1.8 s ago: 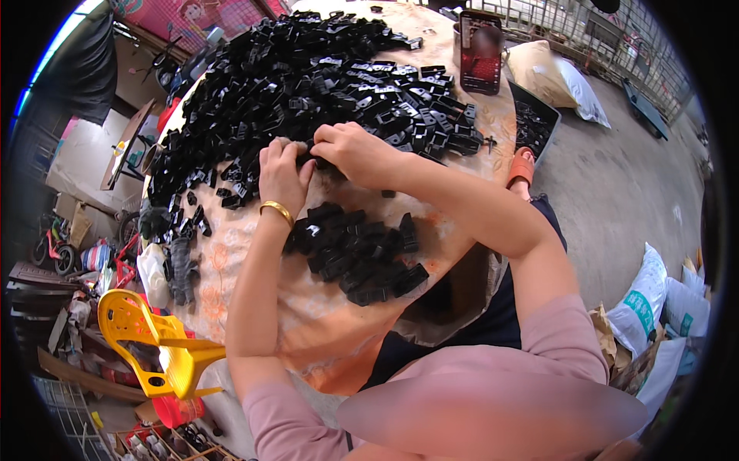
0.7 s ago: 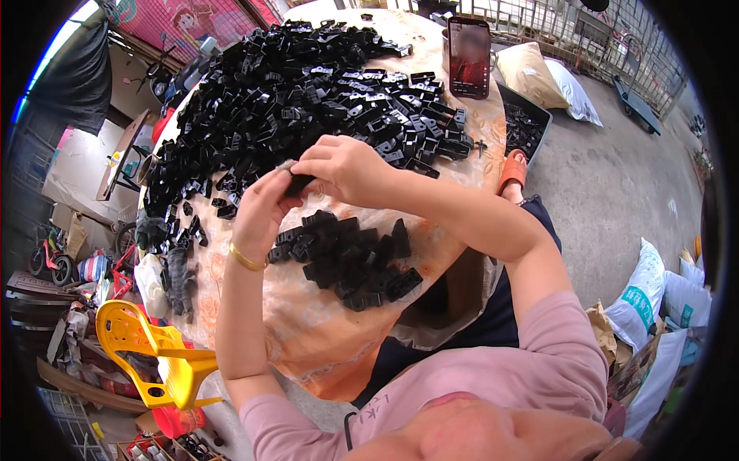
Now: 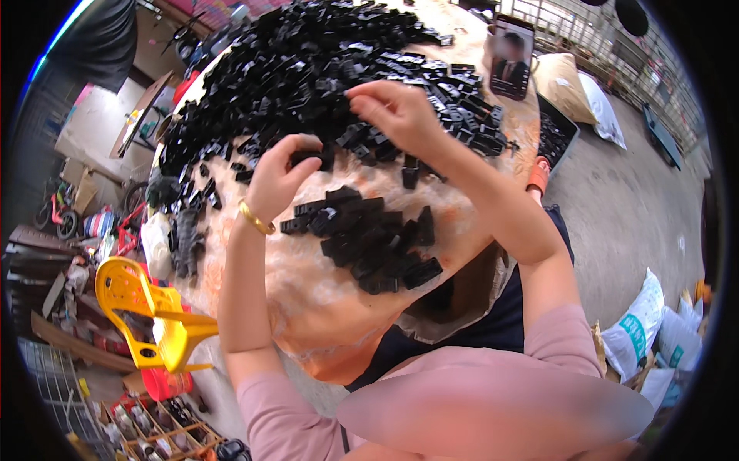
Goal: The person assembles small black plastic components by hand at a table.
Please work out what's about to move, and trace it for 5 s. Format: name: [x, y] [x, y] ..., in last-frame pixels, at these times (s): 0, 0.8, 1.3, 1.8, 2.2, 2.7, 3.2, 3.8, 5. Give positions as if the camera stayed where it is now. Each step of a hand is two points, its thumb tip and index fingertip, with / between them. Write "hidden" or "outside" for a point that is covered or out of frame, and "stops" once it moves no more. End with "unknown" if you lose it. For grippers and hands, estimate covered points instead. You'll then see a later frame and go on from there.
black plastic clip: hidden [323, 144] [325, 139] [328, 142] [318, 159] hidden hidden hidden hidden
black plastic clip piece: hidden [345, 145] [327, 133] [337, 141] hidden hidden hidden hidden hidden
black plastic clip piece: hidden hidden hidden hidden hidden hidden [336, 137] [336, 143] [326, 157]
left hand: [316, 164]/[315, 146] [319, 145]/[327, 136] [320, 148]/[321, 136] [324, 148]/[318, 128] [321, 163]/[314, 130] [323, 145]/[312, 131] [315, 150]/[322, 132] [321, 154]/[314, 126] [307, 158]/[304, 130]
right hand: [351, 114]/[350, 104] [360, 135]/[337, 128] [342, 141]/[333, 129] [339, 153]/[326, 121] [348, 131]/[339, 107] [364, 155]/[360, 150] [342, 131]/[345, 126] [336, 132]/[340, 155] [329, 155]/[326, 155]

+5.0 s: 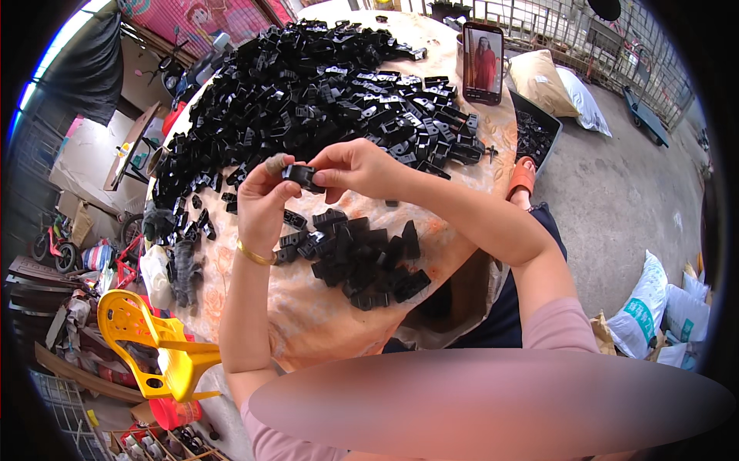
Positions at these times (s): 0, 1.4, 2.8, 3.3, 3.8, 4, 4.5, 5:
black plastic clip piece: [311, 181] [313, 165] hidden hidden hidden hidden hidden hidden
black plastic clip: hidden hidden hidden [326, 172] [326, 172] [322, 164] [310, 164] [317, 184]
black plastic clip piece: hidden hidden hidden hidden [334, 154] [327, 151] [318, 163] hidden
left hand: [293, 183]/[288, 156] [306, 178]/[293, 152] [318, 194]/[322, 183] [318, 180]/[326, 162] [321, 176]/[325, 157] [315, 174]/[317, 156] [321, 171]/[309, 152] [320, 199]/[311, 167]
right hand: [314, 178]/[311, 179] [320, 178]/[312, 157] [359, 160]/[350, 156] [360, 155]/[347, 149] [341, 161]/[320, 132] [335, 159]/[328, 141] [334, 161]/[319, 151] [323, 157]/[318, 147]

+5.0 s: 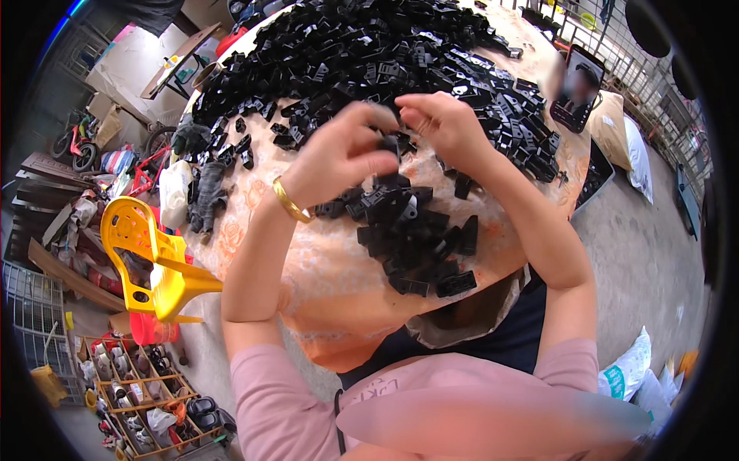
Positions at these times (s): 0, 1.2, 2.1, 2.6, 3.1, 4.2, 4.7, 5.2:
black plastic clip: hidden [382, 115] [386, 130] hidden hidden hidden hidden hidden
black plastic clip piece: hidden [401, 118] [404, 136] hidden hidden hidden hidden hidden
black plastic clip piece: hidden hidden hidden hidden [364, 150] [369, 130] [365, 137] hidden
left hand: [392, 161]/[389, 125] [387, 133]/[384, 108] [399, 143]/[399, 121] [361, 131]/[368, 135] [332, 134]/[316, 129] [360, 142]/[359, 123] [359, 150]/[354, 122] [342, 137]/[337, 101]
right hand: [403, 118]/[398, 107] [400, 138]/[396, 105] [394, 154]/[392, 106] [400, 134]/[394, 118] [378, 155]/[366, 143] [380, 129]/[368, 119] [377, 136]/[360, 122] [377, 112]/[370, 101]

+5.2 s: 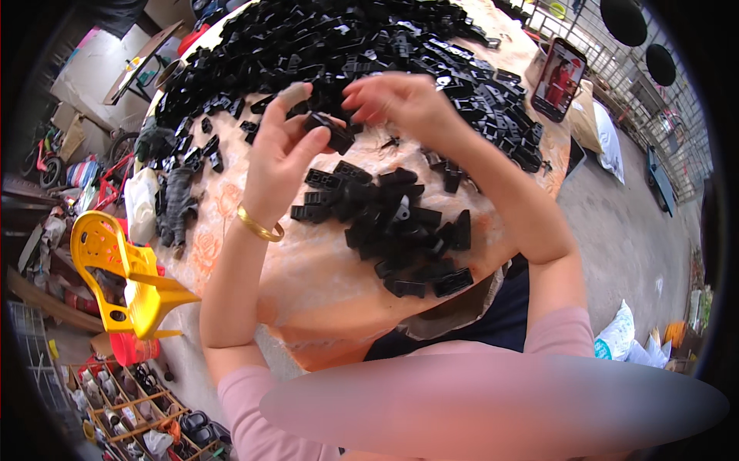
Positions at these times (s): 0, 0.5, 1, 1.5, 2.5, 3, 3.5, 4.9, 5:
black plastic clip: [329, 131] [354, 168] hidden hidden hidden hidden hidden hidden hidden
black plastic clip: hidden [330, 127] [341, 123] [340, 148] [351, 140] hidden hidden hidden hidden
left hand: [323, 133]/[315, 94] [333, 137]/[336, 116] [344, 142]/[338, 124] [321, 122]/[336, 113] [343, 138]/[343, 126] [370, 191]/[369, 159] [349, 138]/[354, 115] [369, 136]/[350, 107] [363, 137]/[343, 102]
right hand: [359, 105]/[350, 93] [399, 122]/[390, 108] [355, 120]/[348, 104] [357, 148]/[341, 134] [357, 149]/[347, 120] [376, 92]/[362, 82] [373, 120]/[363, 107] [372, 109]/[355, 79] [369, 105]/[359, 96]

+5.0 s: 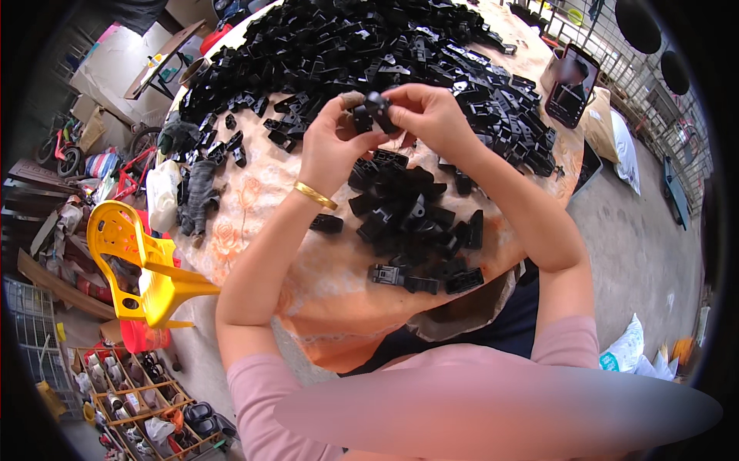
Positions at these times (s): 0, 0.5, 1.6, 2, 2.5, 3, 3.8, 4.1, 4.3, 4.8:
bunch of assembled black clips: [420, 240] [420, 240] [426, 255] [425, 273] [447, 288] hidden hidden hidden hidden hidden
small bunch of assembled black clips: hidden hidden [390, 188] [390, 188] [390, 188] [390, 188] [440, 261] [485, 302] hidden hidden
left hand: [383, 137]/[365, 103] [366, 123]/[360, 95] [337, 185]/[331, 149] [428, 308]/[407, 225] [454, 306]/[460, 292] [467, 336]/[483, 322] [434, 290]/[439, 222] [468, 329]/[490, 287] [464, 336]/[486, 323] [324, 119]/[320, 110]
right hand: [390, 106]/[380, 98] [389, 113]/[374, 109] [390, 225]/[371, 176] [437, 290]/[421, 242] [489, 310]/[484, 302] [492, 280]/[491, 265] [443, 288]/[438, 258] [480, 316]/[481, 305] [486, 329]/[487, 324] [470, 215]/[465, 182]

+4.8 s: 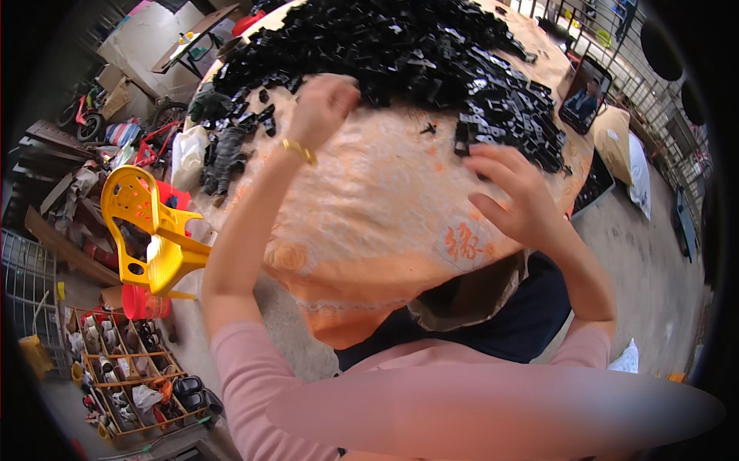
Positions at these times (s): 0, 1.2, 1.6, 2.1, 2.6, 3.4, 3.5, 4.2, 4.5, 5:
bunch of loose black plastic parts: [254, 118] [257, 124] [335, 121] [327, 125] [327, 125] [320, 114] [342, 121] [323, 127] [329, 125] [364, 133]
left hand: [354, 100]/[351, 92] [239, 97]/[215, 114] [332, 99]/[304, 72] [218, 179]/[216, 140] [205, 119]/[209, 123] [295, 100]/[287, 98] [334, 99]/[321, 87] [258, 95]/[248, 84] [304, 62]/[295, 66] [329, 57]/[330, 68]
right hand: [480, 197]/[477, 165] [395, 157]/[396, 118] [400, 184]/[394, 153] [398, 189]/[392, 159] [399, 191]/[392, 160] [404, 197]/[393, 165] [404, 196]/[394, 164] [399, 194]/[391, 164] [396, 192]/[386, 154] [406, 162]/[401, 132]

